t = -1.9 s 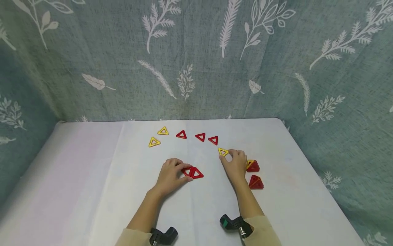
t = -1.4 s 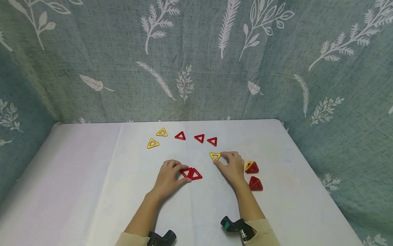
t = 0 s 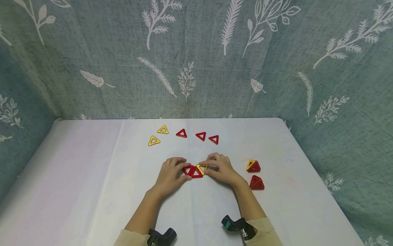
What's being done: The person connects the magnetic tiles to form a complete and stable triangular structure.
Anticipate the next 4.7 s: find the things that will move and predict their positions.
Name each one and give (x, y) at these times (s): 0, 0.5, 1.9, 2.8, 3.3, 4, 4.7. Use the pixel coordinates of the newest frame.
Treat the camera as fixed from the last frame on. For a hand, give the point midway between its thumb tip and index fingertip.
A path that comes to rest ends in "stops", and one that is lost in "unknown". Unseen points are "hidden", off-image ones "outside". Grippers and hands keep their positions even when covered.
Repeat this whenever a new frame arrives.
yellow triangular magnetic tile: (202, 168) (202, 169) (195, 164) (195, 162) stops
red triangular magnetic tile: (214, 139) (214, 139) (215, 139) (212, 144) (212, 152) (209, 165) (202, 172)
right hand: (197, 168) (196, 170) (209, 140) (207, 143) (207, 151) (202, 163) (195, 171)

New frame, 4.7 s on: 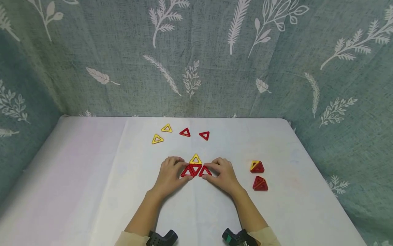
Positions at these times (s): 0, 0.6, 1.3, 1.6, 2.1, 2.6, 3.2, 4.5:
red triangular magnetic tile: (188, 172) (188, 173) (189, 181) stops
yellow triangular magnetic tile: (196, 160) (195, 160) (193, 165) (192, 165) (190, 165) (189, 165) (190, 164) (193, 168)
red triangular magnetic tile: (205, 172) (204, 172) (204, 175) (204, 175) (202, 172) (201, 170) (202, 168) (197, 168)

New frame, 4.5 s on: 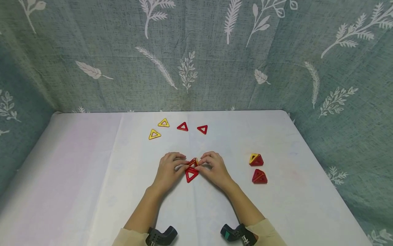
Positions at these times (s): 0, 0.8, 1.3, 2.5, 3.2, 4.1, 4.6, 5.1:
red triangular magnetic tile: (191, 175) (195, 176) (199, 179) (200, 168) (196, 169) (196, 170) (196, 166) (207, 160)
red triangular magnetic tile: (193, 166) (194, 168) (193, 175) (191, 170) (191, 171) (193, 172) (194, 168) (206, 162)
yellow triangular magnetic tile: (191, 163) (195, 162) (196, 168) (190, 166) (191, 166) (194, 167) (193, 164) (206, 158)
red triangular magnetic tile: (195, 163) (192, 164) (192, 171) (189, 169) (190, 169) (192, 171) (194, 166) (205, 160)
left hand: (183, 164) (184, 167) (186, 166) (186, 168) (187, 170) (188, 170) (187, 168) (198, 162)
right hand: (193, 167) (191, 167) (189, 176) (195, 169) (192, 168) (193, 171) (193, 167) (203, 160)

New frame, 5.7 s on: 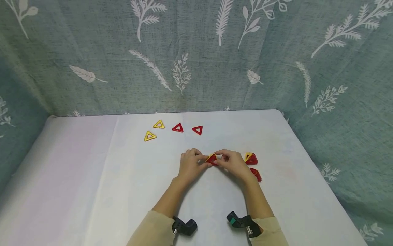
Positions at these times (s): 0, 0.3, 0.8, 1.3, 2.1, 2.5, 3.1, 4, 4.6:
red triangular magnetic tile: (212, 159) (218, 158) stops
red triangular magnetic tile: (211, 161) (217, 160) (220, 160) stops
yellow triangular magnetic tile: (210, 157) (216, 156) stops
red triangular magnetic tile: (211, 159) (217, 159) (220, 159) stops
yellow triangular magnetic tile: (150, 136) (150, 136) (150, 136) (150, 136) (150, 136) (150, 136) (149, 136) (157, 142) (160, 147)
red triangular magnetic tile: (178, 128) (178, 128) (178, 128) (178, 128) (178, 128) (178, 128) (178, 128) (173, 137) (170, 146)
left hand: (205, 160) (210, 159) (210, 161) (190, 158) (147, 144) (142, 138) (146, 134) (153, 141) (157, 146)
right hand: (209, 158) (214, 156) (217, 153) (206, 149) (184, 143) (180, 137) (174, 130) (166, 136) (163, 146)

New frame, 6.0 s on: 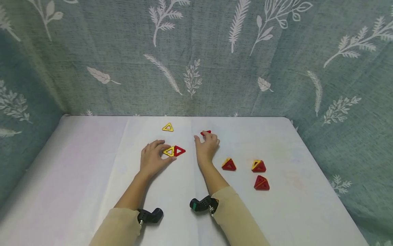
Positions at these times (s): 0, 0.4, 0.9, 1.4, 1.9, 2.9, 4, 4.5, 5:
yellow triangular magnetic tile: (170, 152) (169, 152) (169, 152) (169, 152) (168, 153) (168, 154) (156, 166) stops
red triangular magnetic tile: (179, 151) (178, 152) (177, 152) (177, 153) (175, 155) (175, 157) (164, 167) stops
red triangular magnetic tile: (206, 133) (206, 134) (206, 134) (196, 139) (187, 145) (183, 154) (171, 161) stops
left hand: (167, 151) (165, 151) (165, 152) (165, 152) (164, 154) (164, 155) (153, 166) stops
right hand: (194, 133) (200, 133) (200, 133) (189, 137) (180, 145) (176, 152) (168, 135) (162, 125) (166, 129)

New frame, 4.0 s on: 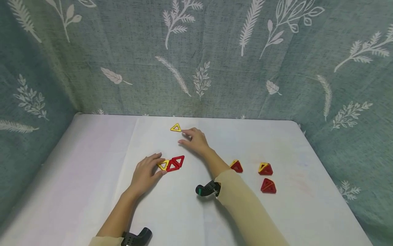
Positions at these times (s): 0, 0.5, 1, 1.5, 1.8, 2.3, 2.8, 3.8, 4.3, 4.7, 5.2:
yellow triangular magnetic tile: (164, 165) (163, 166) (163, 166) (163, 168) (164, 168) (163, 169) (164, 170) (167, 174) (172, 175) (176, 175) (178, 175)
red triangular magnetic tile: (172, 166) (172, 167) (172, 167) (172, 167) (172, 167) (173, 168) (173, 168) (175, 169) (180, 170) (182, 169) (186, 170)
yellow triangular magnetic tile: (176, 128) (176, 127) (180, 130) (184, 137) (186, 142) (188, 148) (189, 156) (188, 172) (188, 174) (190, 174) (193, 175)
left hand: (161, 165) (160, 166) (160, 167) (160, 167) (161, 167) (162, 168) (161, 169) (164, 172) (169, 173) (172, 173) (176, 171)
right hand: (176, 136) (171, 125) (174, 129) (179, 135) (181, 140) (183, 146) (184, 153) (183, 169) (181, 171) (184, 170) (187, 172)

